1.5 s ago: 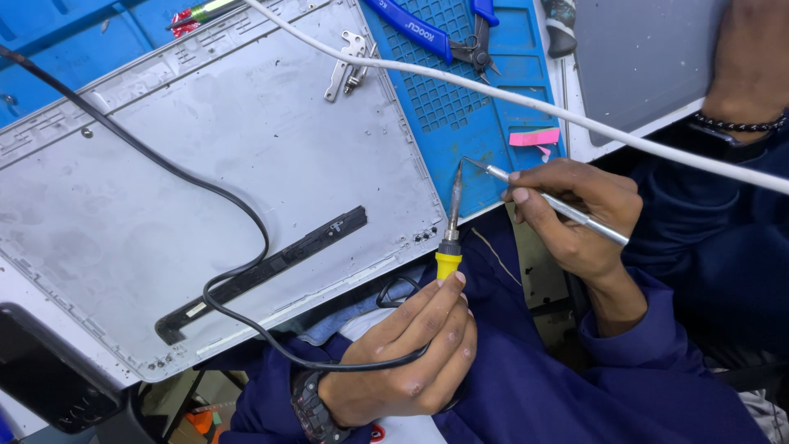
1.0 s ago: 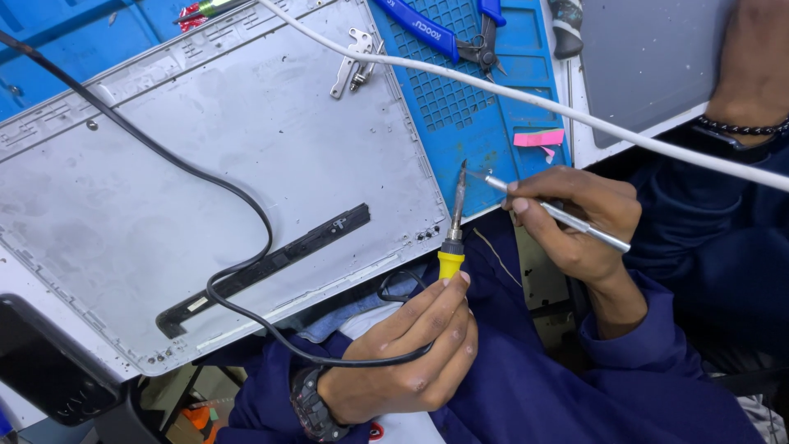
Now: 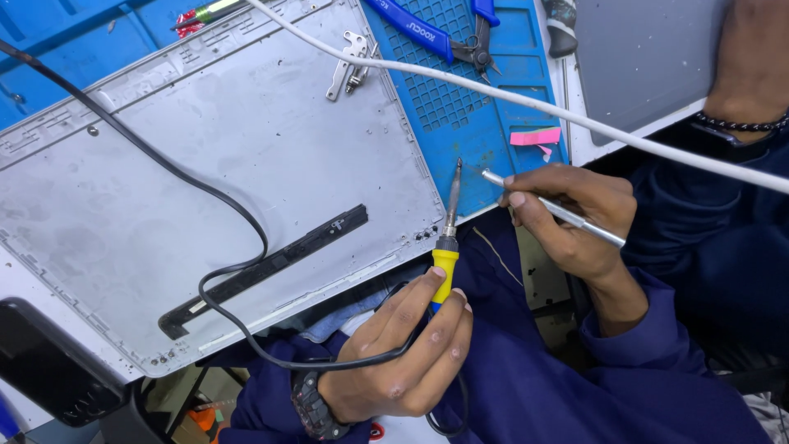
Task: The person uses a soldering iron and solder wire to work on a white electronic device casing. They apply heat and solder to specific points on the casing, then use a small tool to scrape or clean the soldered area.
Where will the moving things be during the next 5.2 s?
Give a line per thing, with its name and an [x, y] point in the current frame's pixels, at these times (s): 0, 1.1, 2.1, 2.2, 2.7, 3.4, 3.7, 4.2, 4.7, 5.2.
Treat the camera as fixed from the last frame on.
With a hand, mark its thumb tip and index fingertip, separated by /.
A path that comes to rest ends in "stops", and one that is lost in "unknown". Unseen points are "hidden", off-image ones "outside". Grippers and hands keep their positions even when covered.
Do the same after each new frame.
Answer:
left hand: [461, 304]/[464, 307] [457, 303]/[461, 303] [451, 309]/[457, 303] [447, 312]/[455, 301] [440, 319]/[452, 302] [442, 305]/[442, 301] [443, 301]/[437, 301] [439, 303]/[438, 300] [443, 303]/[447, 307] [442, 306]/[443, 311]

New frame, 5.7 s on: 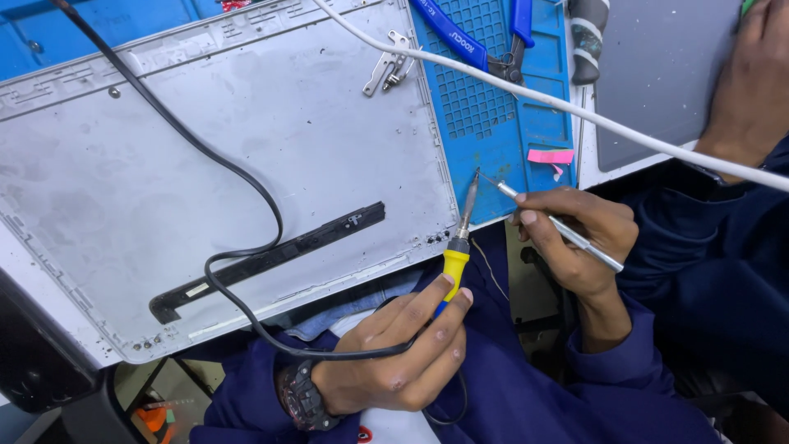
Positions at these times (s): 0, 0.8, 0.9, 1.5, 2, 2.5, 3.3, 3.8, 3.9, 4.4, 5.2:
yellow and blue soldering iron: [454, 266] [453, 267] [452, 267] [446, 268] [439, 269] [435, 267] [448, 275] [438, 270] stops
left hand: [464, 315]/[456, 325] [459, 312]/[458, 322] [459, 313]/[456, 323] [450, 320]/[449, 329] [444, 323]/[441, 331] [437, 321]/[437, 329] [453, 335]/[462, 324] [440, 332]/[451, 320] [441, 332]/[451, 320] [442, 330]/[449, 319] [450, 329]/[450, 326]

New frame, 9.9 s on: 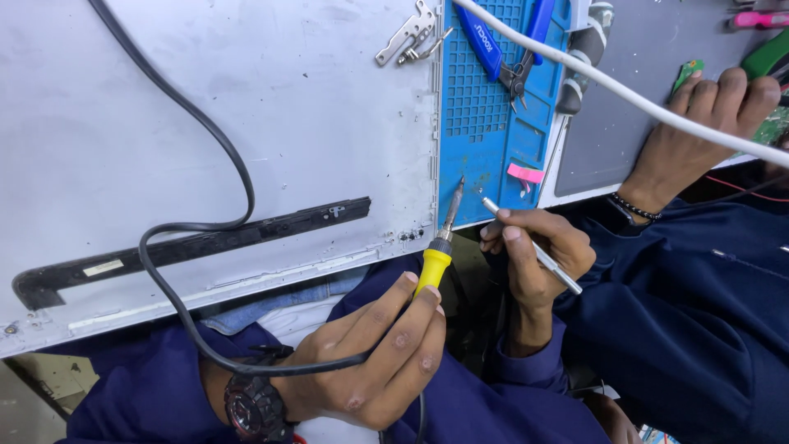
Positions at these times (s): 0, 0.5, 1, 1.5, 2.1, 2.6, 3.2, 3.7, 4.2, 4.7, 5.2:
yellow and blue soldering iron: [433, 266] [434, 265] [433, 266] [434, 267] [434, 268] [434, 272] [435, 272] [441, 280] [452, 270] stops
left hand: [436, 324]/[442, 311] [438, 313]/[440, 307] [436, 315]/[439, 307] [441, 320]/[443, 314] [443, 340]/[443, 327] [447, 332]/[443, 326] [445, 335]/[444, 326] [455, 332]/[456, 336] [450, 307]/[456, 309] [446, 306]/[455, 308] [468, 317]/[450, 314]
right hand: [506, 224]/[501, 214] [508, 224]/[502, 214] [508, 226]/[501, 215] [507, 224]/[501, 215] [505, 223]/[499, 214] [507, 228]/[506, 220] [508, 224]/[507, 217] [529, 223]/[526, 213] [504, 233]/[505, 226] stops

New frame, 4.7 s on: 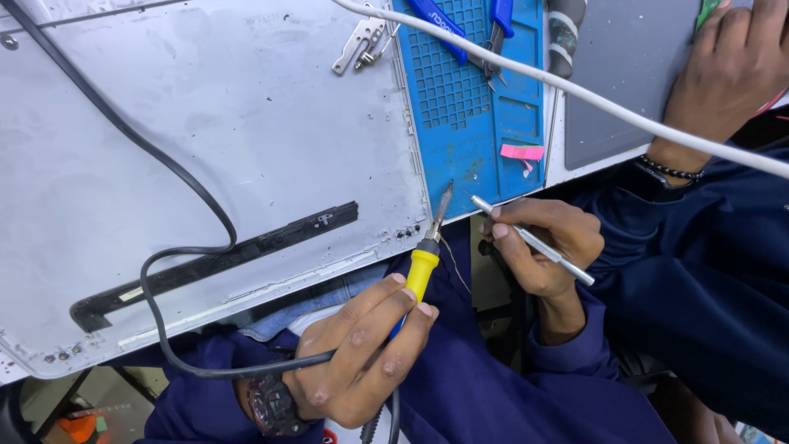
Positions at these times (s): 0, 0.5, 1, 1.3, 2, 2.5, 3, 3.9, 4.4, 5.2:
silver craft knife: [529, 237] [527, 239] [523, 240] [529, 237] [525, 239] [544, 226] [544, 219] [540, 224] [533, 230] [536, 235]
left hand: [423, 306]/[426, 308] [446, 315]/[424, 314] [442, 318]/[442, 316] [445, 328]/[450, 329] [437, 323]/[443, 326] [440, 327]/[443, 333] [433, 331]/[435, 335] [436, 338]/[433, 340] [435, 340]/[434, 335] [431, 333]/[433, 332]
right hand: [495, 224]/[495, 217] [496, 220]/[497, 216] [492, 220]/[494, 216] [498, 221]/[498, 214] [495, 220]/[495, 215] [507, 215]/[509, 209] [509, 206]/[507, 201] [502, 215]/[504, 208] [501, 215]/[502, 208] [500, 224]/[502, 216]

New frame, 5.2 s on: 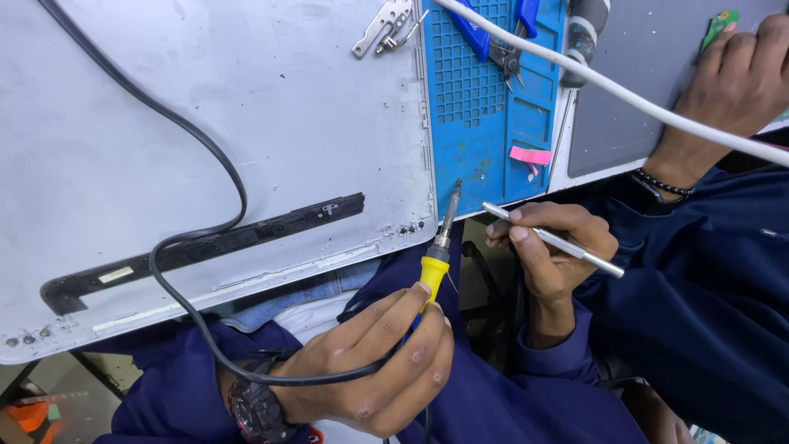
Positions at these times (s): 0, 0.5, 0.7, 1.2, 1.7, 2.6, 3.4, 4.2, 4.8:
yellow and blue soldering iron: [432, 273] [432, 275] [434, 275] [384, 284] [360, 265] [357, 262] [357, 253] [468, 317] [642, 251]
silver craft knife: [547, 237] [548, 236] [551, 230] [576, 228] [524, 208] [509, 212] [535, 148] [568, 146] [568, 146]
left hand: [446, 330]/[445, 329] [442, 332]/[448, 324] [439, 333]/[449, 326] [393, 345]/[407, 331] [370, 313]/[376, 311] [367, 311]/[376, 305] [367, 305]/[377, 299] [474, 397]/[493, 376] [382, 358]/[398, 370]
right hand: [512, 223]/[512, 215] [514, 222]/[511, 214] [517, 214]/[517, 208] [546, 202]/[566, 205] [505, 181]/[523, 202] [493, 189]/[518, 210] [515, 159]/[537, 121] [478, 314]/[474, 287] [642, 266]/[656, 235]

